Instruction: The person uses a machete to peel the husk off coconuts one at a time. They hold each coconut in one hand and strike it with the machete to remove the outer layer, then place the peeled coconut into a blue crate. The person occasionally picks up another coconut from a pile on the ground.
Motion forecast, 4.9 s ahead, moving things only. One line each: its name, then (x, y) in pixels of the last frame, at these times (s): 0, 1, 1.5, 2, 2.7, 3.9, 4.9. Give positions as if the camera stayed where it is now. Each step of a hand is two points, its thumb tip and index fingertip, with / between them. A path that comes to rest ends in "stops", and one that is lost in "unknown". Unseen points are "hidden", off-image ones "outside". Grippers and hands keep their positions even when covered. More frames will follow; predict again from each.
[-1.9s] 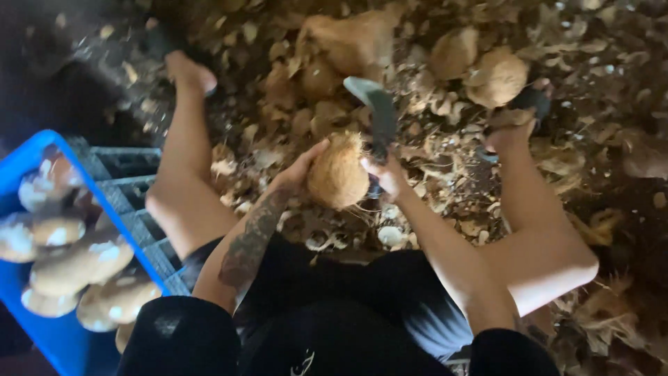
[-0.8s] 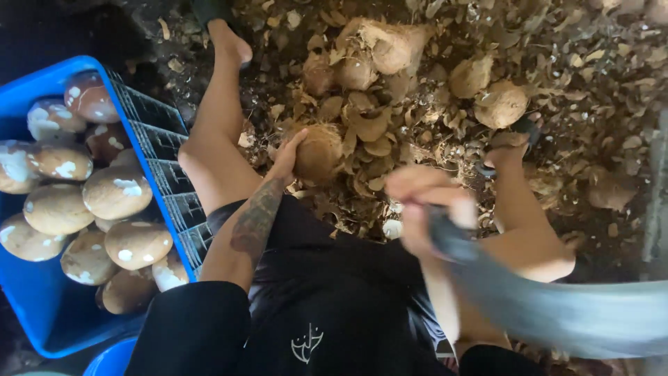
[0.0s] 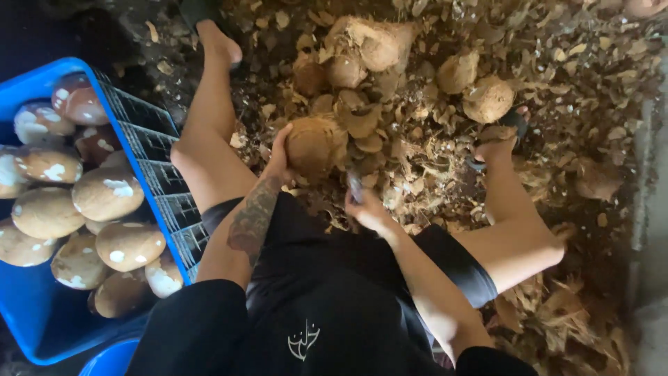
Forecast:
brown coconut: (314, 147) (324, 160) (320, 158) (315, 150) (315, 148) (322, 157) (344, 157)
curved machete: (353, 169) (424, 126) (352, 175) (336, 177) (362, 168) (391, 157) (423, 145)
left hand: (300, 120)/(296, 129) (322, 141)/(312, 149) (310, 136)/(314, 139) (298, 123)/(305, 129) (299, 121)/(308, 128) (302, 133)/(317, 143) (328, 134)/(348, 145)
right hand: (346, 212)/(348, 213) (384, 229)/(384, 218) (355, 223)/(356, 225) (349, 220)/(352, 224) (361, 222)/(366, 230) (379, 181)/(387, 179) (374, 119)/(370, 135)

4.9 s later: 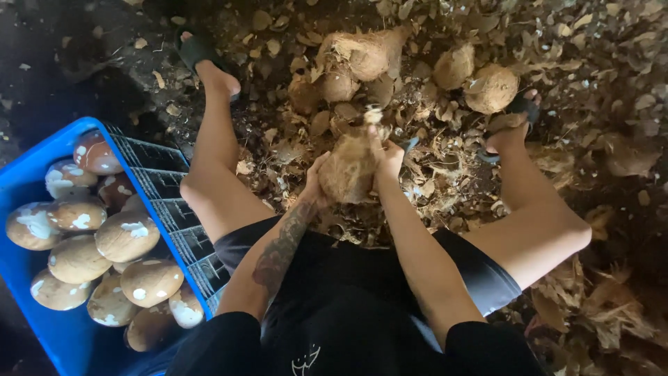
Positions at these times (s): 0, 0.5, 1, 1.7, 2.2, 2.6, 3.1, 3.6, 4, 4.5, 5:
brown coconut: (348, 172) (344, 179) (354, 187) (371, 201) (378, 180) (368, 194) (364, 201) (352, 177) (357, 196) (359, 193) (355, 214)
tuft of coconut husk fiber: hidden hidden (413, 143) (560, 91) (418, 140) (505, 142) (411, 150) (371, 174) (419, 158) (410, 152) (366, 178)
left hand: (328, 152)/(350, 160) (327, 151)/(343, 163) (351, 194)/(368, 159) (359, 156)/(383, 176) (357, 153)/(374, 156) (348, 169)/(367, 169) (357, 180)/(363, 173) (327, 153)/(356, 154) (332, 162)/(365, 177) (335, 171)/(363, 177) (347, 184)/(370, 183)
right hand: (372, 131)/(370, 147) (355, 155)/(371, 163) (434, 116)/(421, 132) (548, 95)/(590, 96) (404, 156)/(404, 166) (500, 152)/(504, 142) (410, 171)/(415, 167) (385, 190)/(379, 183) (402, 157)/(400, 157) (401, 162)/(398, 164) (363, 196)/(370, 175)

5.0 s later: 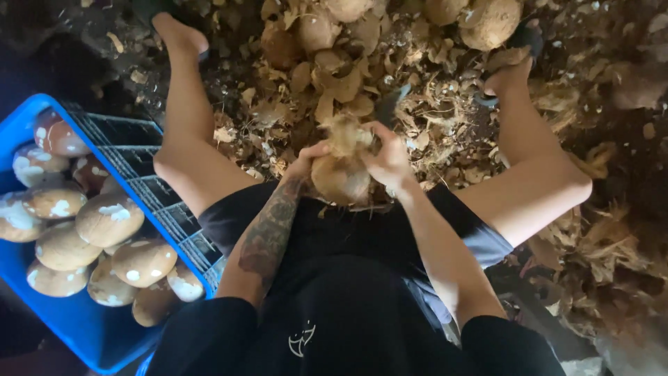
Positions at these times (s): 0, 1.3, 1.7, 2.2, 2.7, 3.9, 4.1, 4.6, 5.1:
brown coconut: (340, 175) (305, 127) (324, 134) (299, 126) (296, 131) (286, 120) (287, 122) (292, 121) (286, 123)
curved machete: (386, 111) (386, 111) (390, 118) (389, 93) (322, 152) (339, 142) (402, 144) (320, 140) (317, 137)
left hand: (329, 144)/(354, 141) (271, 107)/(293, 106) (295, 106)/(319, 110) (263, 108)/(296, 108) (273, 110)/(289, 108) (254, 110)/(278, 99) (260, 106)/(282, 103) (263, 108)/(284, 101) (256, 108)/(280, 104)
right hand: (347, 156)/(352, 132) (544, 63)/(552, 59) (378, 171)/(392, 156) (374, 123)/(386, 117) (336, 187)/(337, 193) (342, 190)/(344, 197) (346, 192)/(345, 200) (330, 194)/(330, 194) (334, 185)/(333, 185)

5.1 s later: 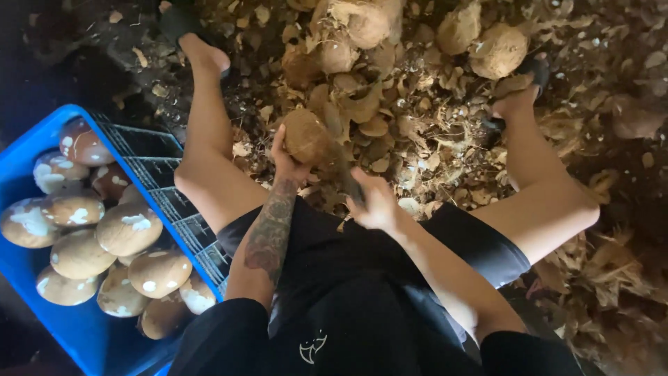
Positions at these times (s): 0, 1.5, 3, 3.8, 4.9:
curved machete: (341, 151) (358, 153) (347, 150) (360, 168) (344, 156)
left hand: (281, 121)/(302, 118) (282, 114)/(307, 108) (301, 115)/(307, 121) (293, 118)/(320, 127) (281, 122)/(302, 123)
right hand: (354, 198)/(353, 199) (359, 199)/(363, 209) (363, 217)/(368, 215) (368, 210)/(365, 207) (359, 198)/(358, 186)

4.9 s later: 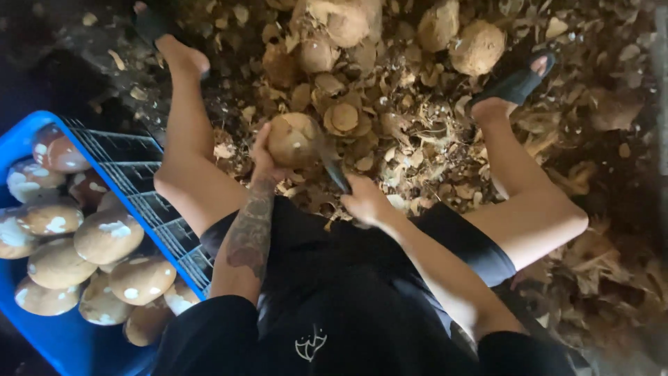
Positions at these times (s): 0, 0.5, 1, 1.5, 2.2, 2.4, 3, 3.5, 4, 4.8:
curved machete: (329, 159) (369, 176) (438, 225) (420, 150) (421, 184) (343, 176) (347, 180) (441, 220) (440, 164) (339, 167)
left hand: (266, 125)/(288, 125) (272, 120)/(290, 125) (266, 118)/(289, 120) (261, 122)/(284, 119) (257, 125)/(276, 114) (254, 124)/(276, 112) (277, 120)/(296, 121) (286, 124)/(297, 125) (281, 126)/(292, 124) (286, 130)/(295, 128)
right hand: (344, 200)/(344, 188) (345, 198)/(341, 188) (347, 205)/(359, 215) (351, 207)/(359, 212) (341, 227)/(353, 231) (344, 213)/(345, 213) (354, 206)/(351, 202) (347, 212)/(354, 211) (350, 197)/(353, 204) (340, 211)/(339, 214)

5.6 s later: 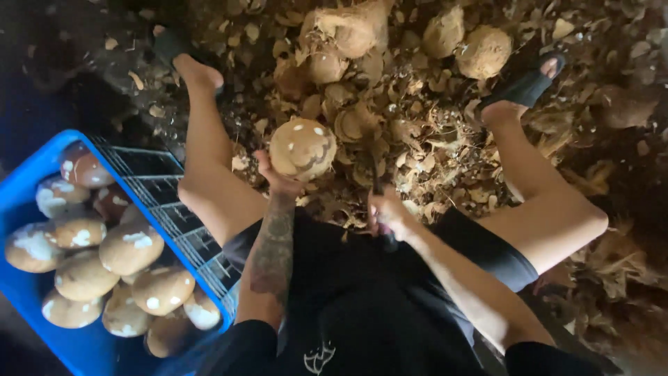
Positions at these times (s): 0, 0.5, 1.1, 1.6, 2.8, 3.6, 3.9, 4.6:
brown coconut: (303, 149) (313, 155) (314, 153) (305, 143) (299, 136) (304, 145) (296, 136) (297, 144)
curved machete: (376, 175) (359, 180) (349, 171) (351, 127) (368, 132) (353, 170) (362, 153) (362, 143)
left hand: (260, 136)/(290, 121) (295, 133)/(304, 134) (297, 130)/(303, 129) (275, 136)/(303, 128) (276, 119)/(294, 124) (278, 124)/(295, 132) (265, 123)/(293, 118) (271, 129)/(294, 124)
right hand: (369, 202)/(370, 207) (360, 212)/(360, 214) (354, 210)/(350, 204) (335, 218)/(344, 214) (364, 190)/(364, 190) (346, 197)/(349, 197) (357, 195)/(357, 198) (345, 208)/(353, 209)

